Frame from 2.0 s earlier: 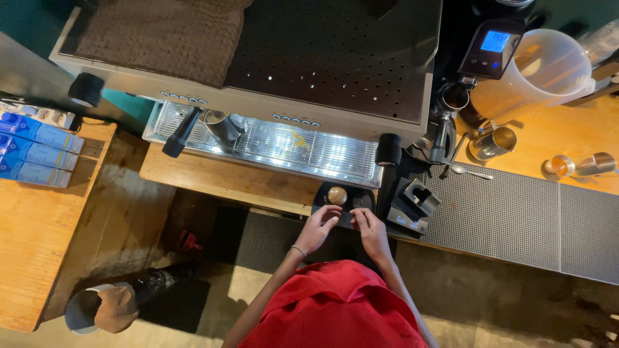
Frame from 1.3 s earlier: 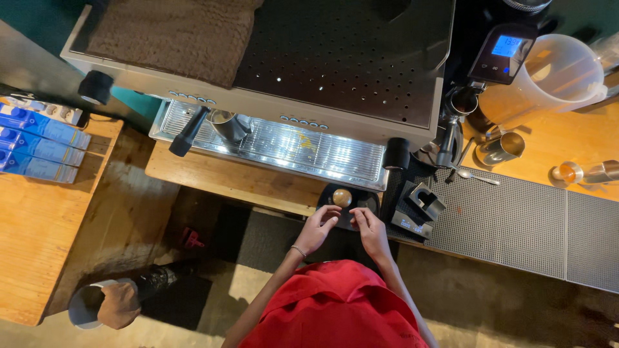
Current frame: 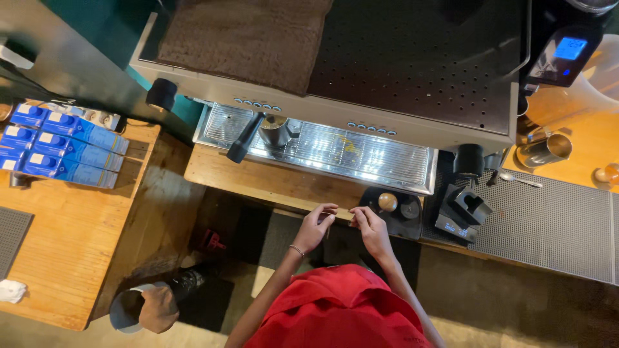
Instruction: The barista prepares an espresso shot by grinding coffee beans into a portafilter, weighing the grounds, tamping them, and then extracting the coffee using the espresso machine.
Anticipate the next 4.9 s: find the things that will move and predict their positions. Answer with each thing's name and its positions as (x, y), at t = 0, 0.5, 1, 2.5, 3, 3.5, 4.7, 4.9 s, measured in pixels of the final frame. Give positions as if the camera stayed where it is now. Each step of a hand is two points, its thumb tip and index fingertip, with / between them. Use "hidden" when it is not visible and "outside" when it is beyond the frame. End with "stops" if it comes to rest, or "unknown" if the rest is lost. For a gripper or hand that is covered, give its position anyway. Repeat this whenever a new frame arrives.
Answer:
steel pitcher with coffee: (276, 130) (276, 130) (276, 130) (305, 138) (328, 142) stops
black-handled portafilter: (249, 132) (249, 132) (249, 132) (249, 132) (249, 132) (249, 132) (257, 123) (258, 123)
left hand: (334, 217)/(339, 207) (312, 193)/(314, 182) (270, 148)/(259, 136) (307, 149)/(286, 119) (325, 156)/(306, 123) (242, 153)/(251, 145) (268, 137)/(256, 124) (270, 137)/(256, 124)
right hand: (357, 211)/(350, 212) (335, 184)/(330, 185) (296, 143)/(304, 131) (331, 138)/(326, 131) (354, 147)/(349, 136) (333, 166)/(331, 155) (306, 183)/(301, 176) (311, 187)/(305, 180)

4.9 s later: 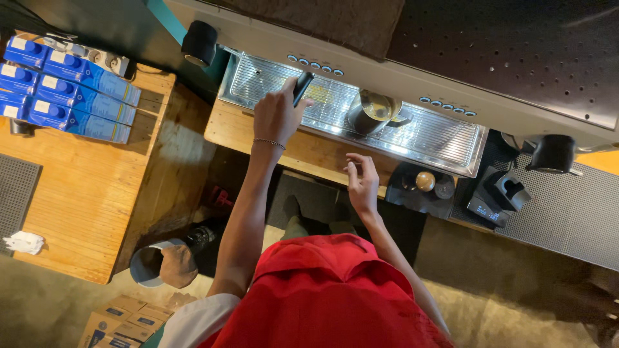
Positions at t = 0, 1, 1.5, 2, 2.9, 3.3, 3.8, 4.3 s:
black-handled portafilter: (303, 85) (295, 89) (298, 116) (245, 147) (143, 261) (137, 278) (154, 267) (144, 273)
small brown cloth: (177, 265) (177, 265) (177, 265) (177, 265) (177, 266) (181, 282) (169, 284) (164, 284)
left hand: (314, 103)/(299, 86) (296, 115)/(279, 107) (288, 147)/(281, 127) (213, 191)/(215, 186) (163, 284)/(184, 283) (156, 296)/(170, 289) (140, 304)/(160, 293) (127, 305)/(155, 290)
right hand: (353, 162)/(348, 155) (326, 149)/(323, 141) (276, 122)/(271, 123) (241, 161)/(240, 162) (140, 272)/(148, 271) (142, 285)/(135, 276) (157, 274)/(161, 264) (144, 280)/(155, 279)

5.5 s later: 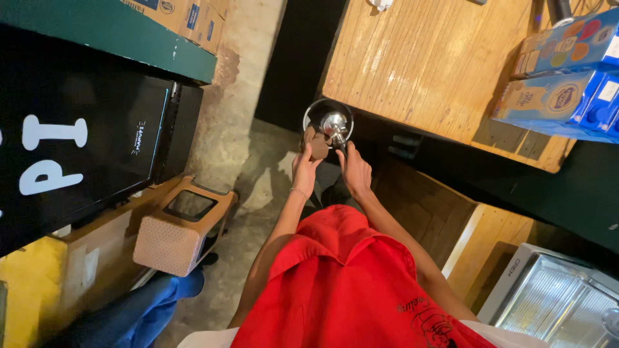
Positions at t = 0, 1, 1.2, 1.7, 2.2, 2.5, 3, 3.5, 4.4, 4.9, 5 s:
black-handled portafilter: (339, 139) (344, 152) (344, 152) (343, 151) (336, 144) (340, 138) (345, 141) (348, 149) (342, 153) stops
small brown cloth: (316, 143) (319, 132) (319, 129) (319, 130) (321, 144) (318, 140) (320, 139) (325, 137) (324, 131) (326, 135) (326, 140)
left hand: (312, 140)/(314, 138) (330, 150)/(321, 145) (327, 145)/(322, 145) (328, 150)/(318, 151) (313, 122)/(317, 123) (308, 122)/(314, 123) (311, 128)/(308, 137) (325, 132)/(324, 139) (325, 136)/(322, 130) (327, 132)/(327, 138) (319, 128)/(326, 138)
right hand: (338, 152)/(348, 144) (351, 150)/(342, 165) (350, 146)/(341, 157) (346, 147)/(340, 160) (338, 156)/(339, 157) (339, 150)/(347, 145) (342, 152)/(347, 151) (353, 149)/(342, 158) (344, 148)/(335, 161) (343, 153)/(338, 163) (339, 157)/(335, 165)

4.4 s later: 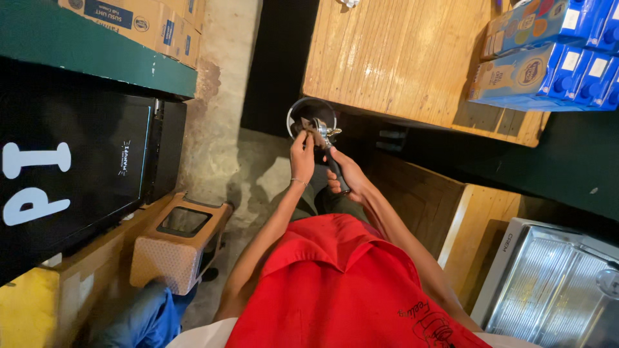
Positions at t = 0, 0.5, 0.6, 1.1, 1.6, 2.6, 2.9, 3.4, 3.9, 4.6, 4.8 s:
black-handled portafilter: (328, 151) (328, 149) (325, 148) (345, 148) (340, 147) (340, 147) (336, 141) (338, 139) (333, 143) (336, 140) (338, 136)
small brown cloth: (309, 132) (311, 136) (312, 141) (311, 130) (321, 133) (315, 130) (316, 135) (306, 131) (311, 137) (317, 132) (316, 130)
left hand: (311, 137)/(307, 133) (312, 134)/(313, 139) (304, 130)/(311, 140) (296, 122)/(302, 125) (326, 138)/(322, 136) (313, 132)/(318, 132) (306, 125)/(313, 133) (294, 121)/(297, 116) (300, 128)/(308, 124) (310, 115)/(315, 114) (309, 111)/(316, 112)
right hand: (330, 146)/(323, 160) (330, 151)/(325, 162) (326, 156)/(323, 164) (349, 150)/(338, 160) (342, 144)/(335, 158) (346, 142)/(337, 157) (337, 147)/(334, 158) (339, 153)/(339, 156) (335, 155)/(332, 162) (335, 152)/(336, 157) (337, 154)/(343, 151)

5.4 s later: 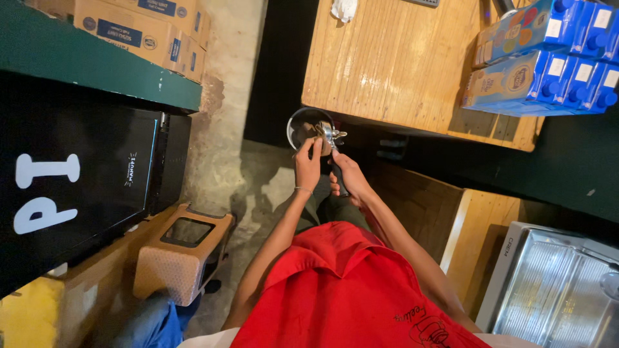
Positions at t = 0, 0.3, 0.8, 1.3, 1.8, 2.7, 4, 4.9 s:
black-handled portafilter: (333, 152) (340, 155) (343, 141) (342, 143) (330, 159) (339, 157) (425, 228) (551, 326)
left hand: (319, 140)/(322, 143) (326, 147)/(324, 145) (311, 136)/(317, 139) (337, 174)/(340, 165) (308, 179)/(313, 173) (319, 150)/(320, 130) (409, 214)/(414, 209) (522, 313)/(528, 313)
right hand: (332, 151)/(327, 163) (343, 152)/(336, 166) (343, 153)/(339, 160) (340, 158)/(344, 158) (332, 175)/(340, 169) (345, 166)/(337, 175) (419, 240)/(418, 241) (558, 332)/(538, 327)

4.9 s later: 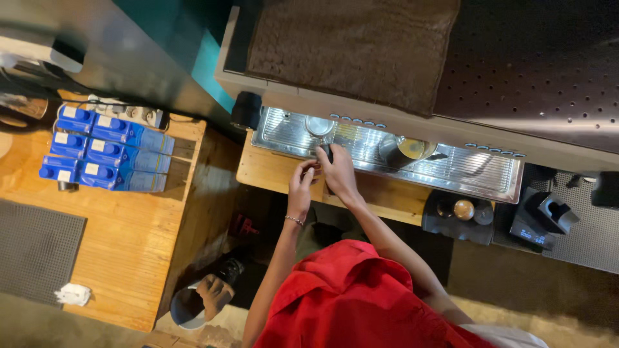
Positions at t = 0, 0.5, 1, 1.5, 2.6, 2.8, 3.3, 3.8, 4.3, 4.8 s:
black-handled portafilter: (324, 142) (317, 132) (317, 134) (322, 154) stops
black-handled portafilter: hidden hidden hidden hidden outside outside outside outside outside (613, 231)
left hand: (311, 170)/(315, 161) (303, 167)/(308, 160) (300, 164)/(308, 161) (302, 179)/(317, 181) (531, 234)/(534, 231) (547, 221)/(550, 218) (576, 193)/(577, 189) (586, 177)/(583, 173) (570, 194)/(570, 185) (574, 200)/(573, 193)
right hand: (316, 150)/(323, 157) (308, 127)/(315, 136) (305, 133)/(319, 135) (347, 168)/(346, 164) (593, 245)/(590, 238) outside outside outside/(615, 142) outside/(607, 191) (601, 243)/(599, 238)

